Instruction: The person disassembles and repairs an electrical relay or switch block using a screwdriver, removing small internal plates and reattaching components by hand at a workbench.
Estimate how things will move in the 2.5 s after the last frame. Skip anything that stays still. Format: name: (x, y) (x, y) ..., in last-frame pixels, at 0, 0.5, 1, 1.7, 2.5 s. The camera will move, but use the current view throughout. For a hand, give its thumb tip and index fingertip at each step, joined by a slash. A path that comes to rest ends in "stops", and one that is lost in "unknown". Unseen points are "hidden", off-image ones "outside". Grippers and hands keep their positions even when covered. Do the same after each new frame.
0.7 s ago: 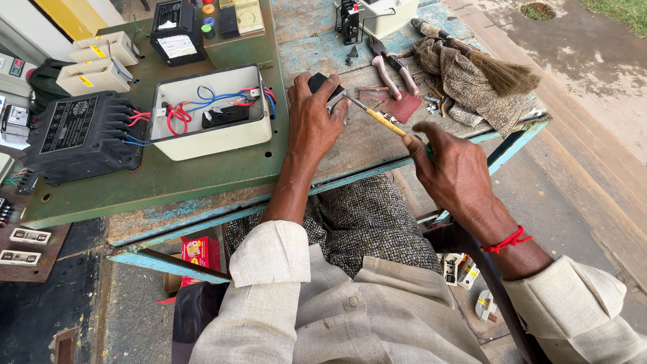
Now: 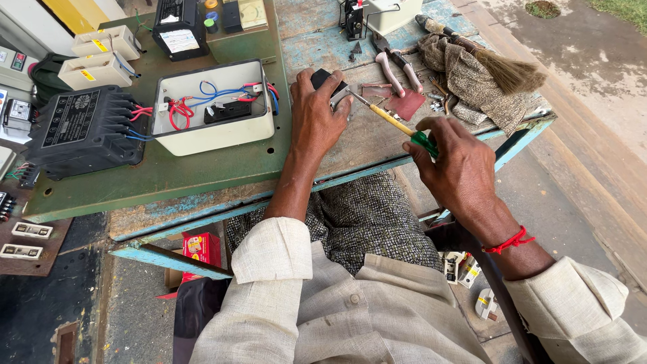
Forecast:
yellow screwdriver with green handle: (396, 123) (395, 124) (396, 125) (387, 154) (383, 158)
left hand: (349, 102)/(338, 74) (351, 104)/(339, 76) (347, 123)/(338, 73) (328, 138)/(313, 73) (335, 134)/(313, 73)
right hand: (408, 145)/(423, 131) (407, 143)/(422, 133) (408, 146)/(423, 134) (399, 166)/(416, 165) (396, 168)/(410, 173)

